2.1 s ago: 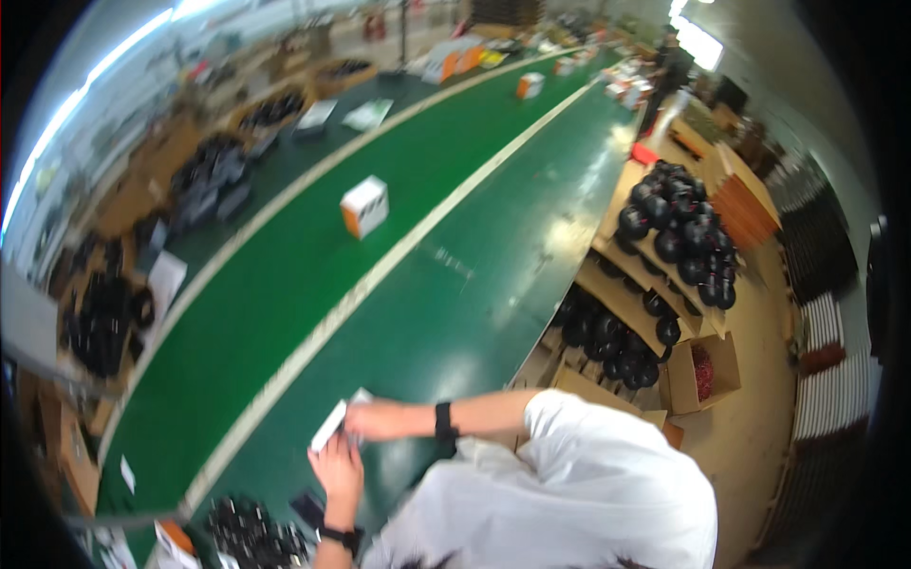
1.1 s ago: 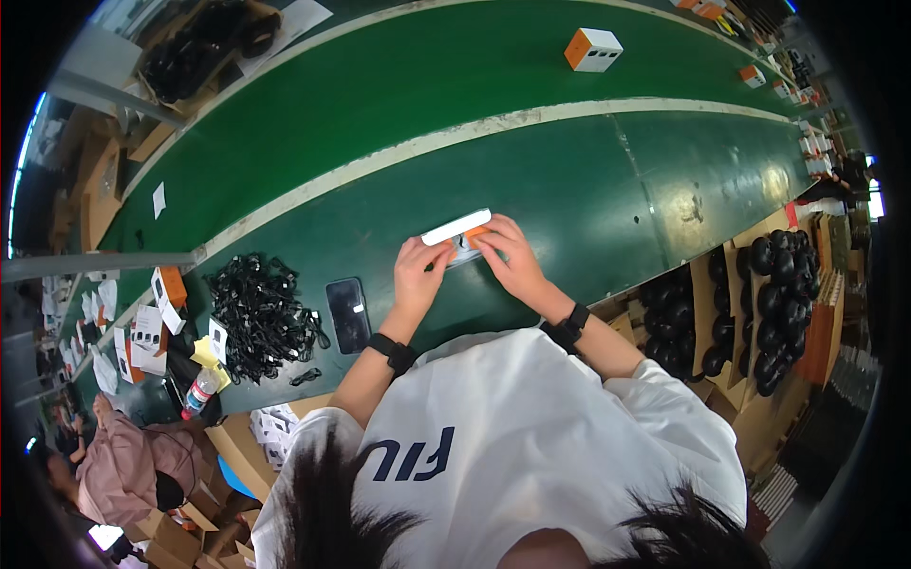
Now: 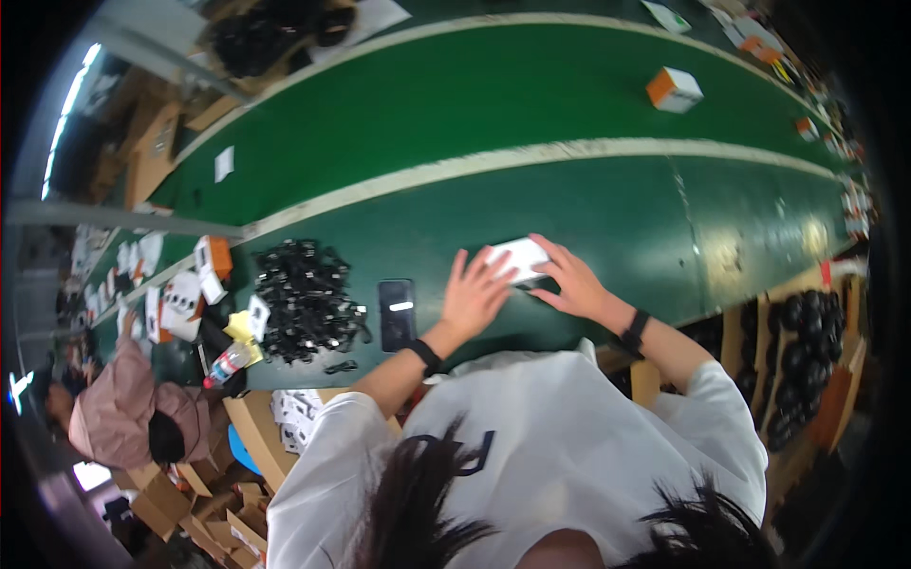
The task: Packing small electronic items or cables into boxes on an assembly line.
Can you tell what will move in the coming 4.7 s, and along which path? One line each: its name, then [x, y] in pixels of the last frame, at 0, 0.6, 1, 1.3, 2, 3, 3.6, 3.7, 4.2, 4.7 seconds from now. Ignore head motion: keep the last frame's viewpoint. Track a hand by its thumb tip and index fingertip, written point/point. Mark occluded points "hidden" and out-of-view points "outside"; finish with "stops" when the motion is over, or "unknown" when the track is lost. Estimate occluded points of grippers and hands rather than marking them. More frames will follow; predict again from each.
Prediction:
white and orange product box: [518, 262] [538, 80] [535, 70] [519, 67] stops
white instruction leaflet: [223, 164] [223, 164] [223, 164] [223, 164] [212, 147] [195, 167] [228, 348] [248, 393] hidden hidden
small white booklet: [258, 316] [258, 316] [258, 316] [258, 316] [258, 316] [258, 316] [257, 319] [269, 320] [270, 364] hidden
bundled black USB cable: hidden [198, 189] [198, 189] [198, 189] [219, 180] hidden [220, 359] [229, 409] [284, 487] [253, 418]
left hand: [507, 293]/[516, 270] [383, 345]/[376, 335] [313, 249]/[304, 241] [259, 165]/[242, 168] [234, 184]/[232, 189] [189, 305]/[197, 308] [251, 355]/[250, 366] [251, 400]/[249, 418] [294, 472]/[300, 476] [229, 347]/[249, 351]
right hand: [538, 286]/[532, 263] [558, 98]/[544, 65] [592, 82]/[564, 48] [579, 142]/[555, 109] [266, 175]/[258, 153] [263, 149]/[269, 147] [248, 312]/[246, 305] [262, 300]/[253, 293] [253, 359]/[257, 354] [220, 350]/[232, 351]

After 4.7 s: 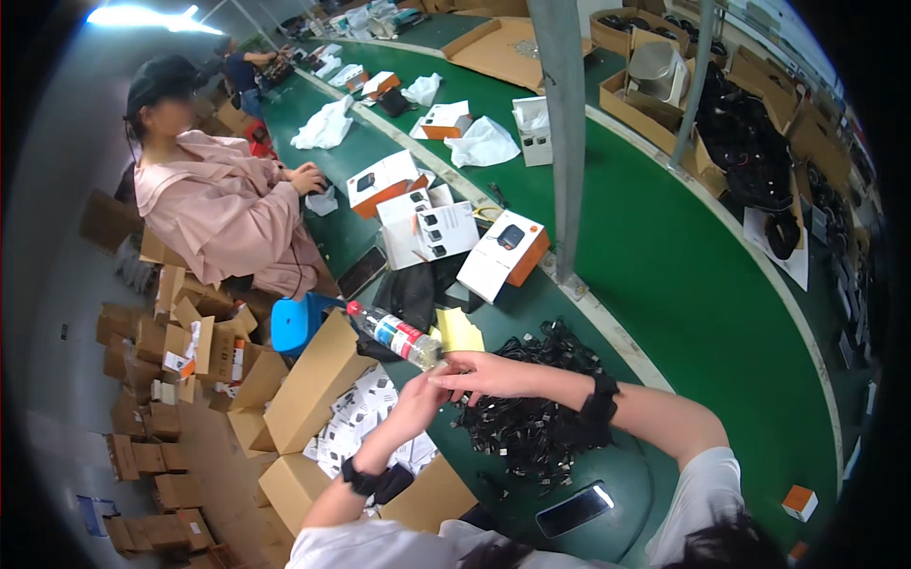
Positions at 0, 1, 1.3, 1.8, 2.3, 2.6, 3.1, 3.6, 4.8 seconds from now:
white and orange product box: [534, 132] [534, 132] [534, 132] [534, 132] [577, 142] [584, 158] [716, 502] outside outside
bundled black USB cable: [363, 426] [660, 252] [678, 299] [761, 423] [765, 406] [761, 422] outside outside hidden
bundled black USB cable: [498, 193] hidden hidden [701, 347] [731, 400] [727, 414] [711, 543] [681, 568] [672, 547]
left hand: [437, 366]/[451, 394] [513, 204]/[508, 198] [467, 215]/[467, 229] [696, 360]/[696, 355] [595, 167]/[564, 143] [594, 173]/[584, 165] [679, 511]/[686, 507] [650, 559]/[669, 552] [658, 545]/[668, 540]
right hand: [438, 380]/[435, 375] [649, 293]/[644, 292] [655, 329]/[649, 327] [687, 379]/[682, 376] [725, 423]/[731, 433] [721, 437]/[726, 446] [702, 559]/[700, 561] outside [676, 549]/[675, 541]

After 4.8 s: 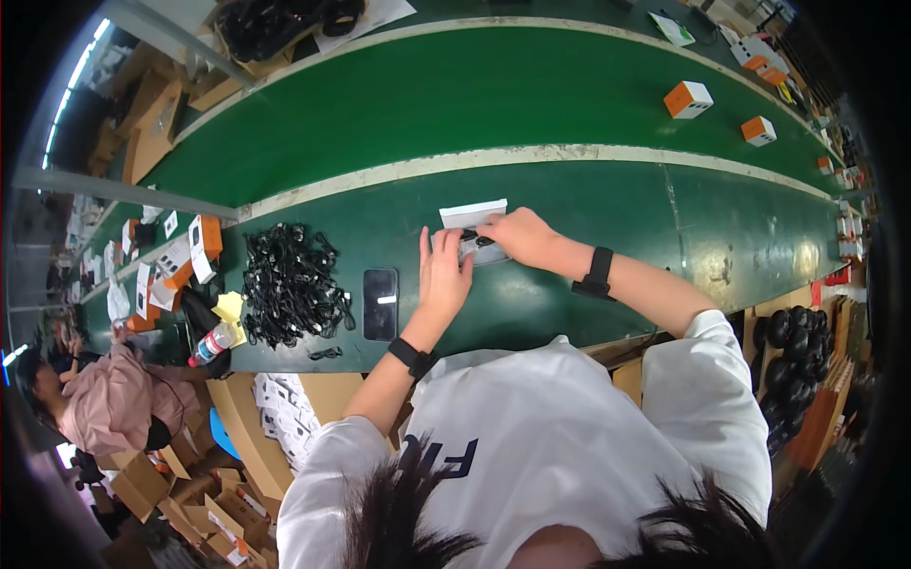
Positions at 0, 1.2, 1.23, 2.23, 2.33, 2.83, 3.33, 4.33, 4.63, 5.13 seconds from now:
white and orange product box: [475, 233] [482, 240] [482, 240] [485, 243] [483, 245] [453, 194] [489, 97] [507, 89] stops
small white booklet: [171, 223] [171, 223] [171, 223] [171, 223] [171, 223] [171, 223] [171, 223] [171, 223] [171, 223] [179, 181]
bundled black USB cable: hidden [515, 255] [517, 255] [521, 253] [524, 256] [550, 238] [510, 238] [521, 244] hidden hidden
left hand: [467, 251]/[464, 238] [462, 261]/[457, 245] [462, 258]/[457, 241] [478, 273]/[482, 241] [480, 276]/[483, 243] [460, 217]/[452, 180] [494, 124]/[488, 93] [161, 259]/[162, 259] [204, 212]/[195, 220] [219, 207]/[212, 219]
right hand: [498, 235]/[486, 232] [515, 260]/[498, 238] [513, 259]/[498, 238] [506, 263]/[499, 242] [507, 262]/[499, 244] [535, 241]/[532, 228] [512, 238]/[504, 229] [524, 246]/[515, 237] [551, 254]/[546, 244] [572, 268]/[568, 251]

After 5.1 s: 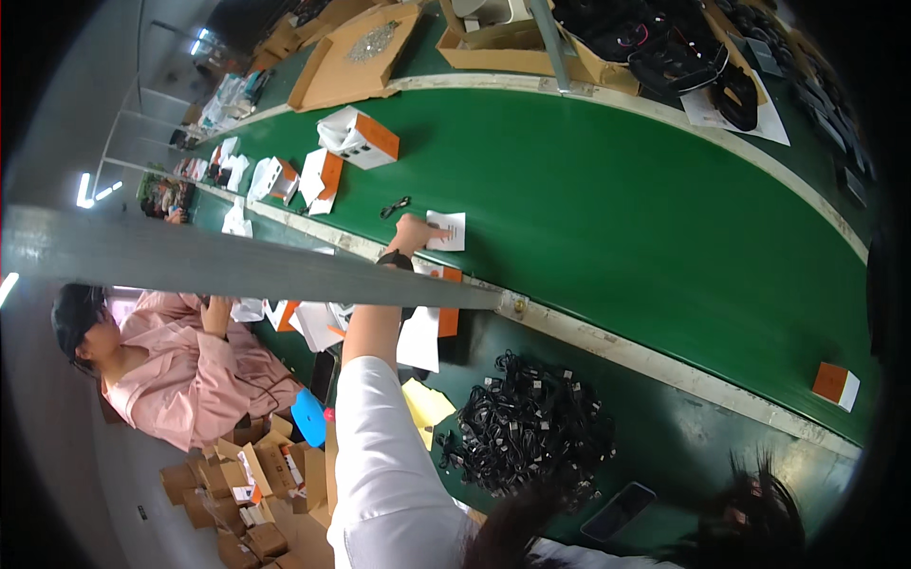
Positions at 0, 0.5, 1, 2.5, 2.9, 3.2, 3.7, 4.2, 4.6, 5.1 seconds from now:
white and orange product box: [360, 138] [360, 138] [360, 138] [360, 138] [360, 138] [412, 133] [670, 282] outside hidden hidden
small white booklet: [446, 230] [413, 219] hidden hidden hidden hidden hidden hidden hidden hidden
bundled black USB cable: hidden hidden hidden [741, 474] [735, 477] [736, 479] [737, 483] [749, 568] outside [735, 562]
left hand: [448, 229]/[427, 232] [419, 218]/[409, 209] [395, 229]/[384, 219] [449, 461]/[437, 452] [486, 157]/[449, 150] [451, 138]/[414, 134] [624, 206]/[621, 202] [729, 551]/[728, 550] outside/[732, 555] outside/[728, 557]
right hand: [736, 493]/[743, 478] [707, 423]/[714, 410] [697, 398]/[704, 385] [740, 475]/[745, 466] [733, 483]/[740, 472] [731, 467]/[740, 456] [734, 486]/[744, 470] outside/[754, 556] outside/[740, 563] [732, 562]/[740, 554]

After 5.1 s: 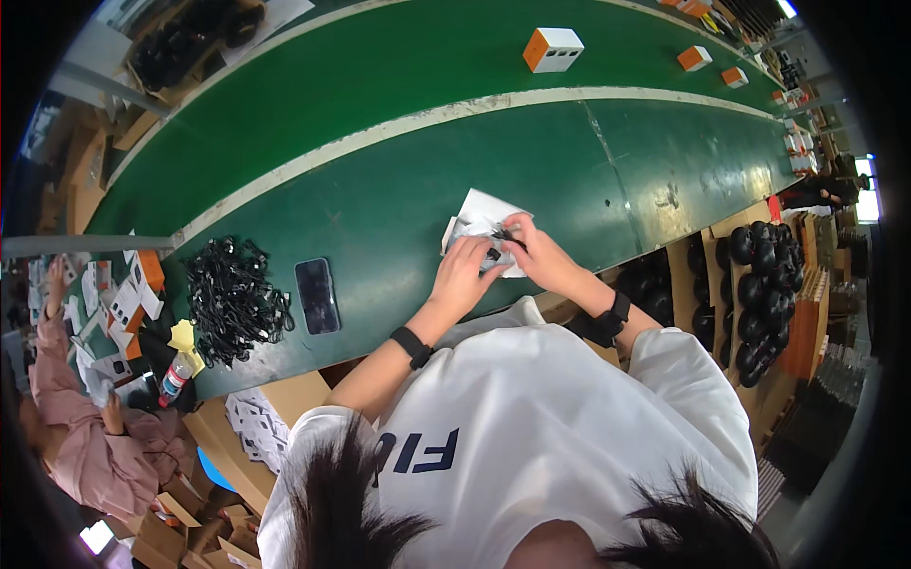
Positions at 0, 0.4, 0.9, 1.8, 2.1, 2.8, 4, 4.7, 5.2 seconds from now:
white and orange product box: [484, 233] [482, 233] [486, 225] [486, 236] [494, 230] [487, 246] [425, 159] [387, 32] [347, 31]
bundled black USB cable: [508, 238] [496, 222] [489, 228] [488, 242] [478, 233] hidden hidden hidden hidden
left hand: [502, 269]/[492, 242] [493, 250]/[480, 226] [487, 252]/[481, 240] [479, 263]/[478, 234] [461, 264]/[463, 233] [452, 268]/[445, 254] [393, 259]/[379, 230] [255, 295]/[248, 291] [193, 191]/[171, 219]
right hand: [510, 242]/[507, 228] [503, 232]/[505, 226] [495, 230]/[497, 226] [508, 262]/[507, 240] [495, 264]/[494, 246] [494, 278]/[495, 249] [474, 182]/[450, 143] [447, 44]/[428, 30] [452, 156]/[437, 144]

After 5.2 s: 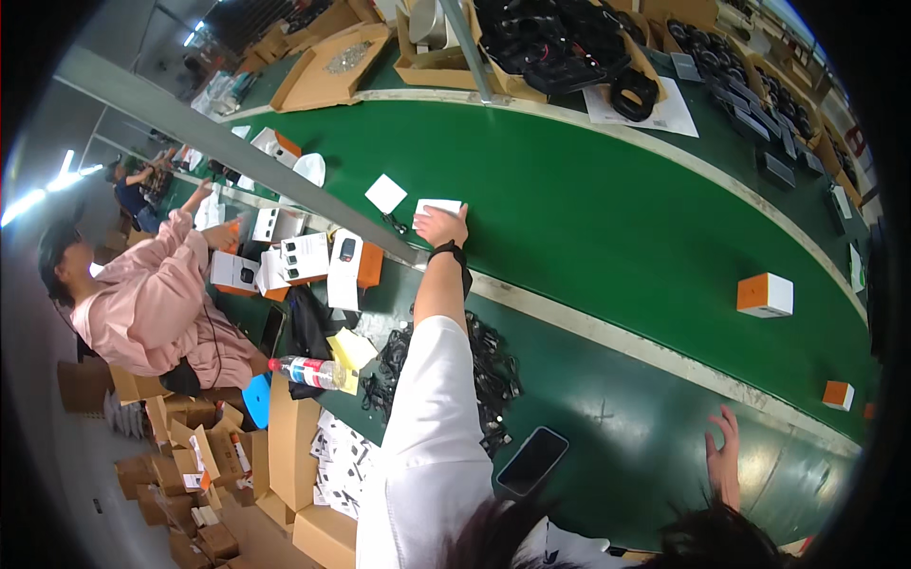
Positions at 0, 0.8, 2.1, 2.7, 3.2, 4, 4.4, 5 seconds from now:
white and orange product box: [276, 149] [276, 149] [276, 149] [276, 149] [276, 149] [309, 147] [292, 149] [466, 489]
white instruction leaflet: [437, 211] [398, 185] [309, 425] hidden hidden hidden hidden hidden
small white leaflet: [384, 193] [391, 178] [297, 401] hidden hidden hidden hidden hidden
bundled black USB cable: [399, 225] [399, 225] [399, 225] [404, 240] [431, 235] [514, 233] [573, 277] [655, 558]
left hand: [467, 206]/[421, 208] [413, 184]/[393, 197] [314, 409]/[305, 398] [283, 426]/[279, 424] [263, 197]/[256, 202] [287, 167]/[289, 170] [266, 186]/[262, 187] [358, 396]/[361, 395]
right hand: [710, 436]/[712, 420] [644, 381]/[640, 366] [486, 266]/[485, 253] [458, 239]/[463, 236] [509, 266]/[515, 263] [561, 296]/[563, 286] [595, 336]/[601, 322] [627, 534]/[631, 529]

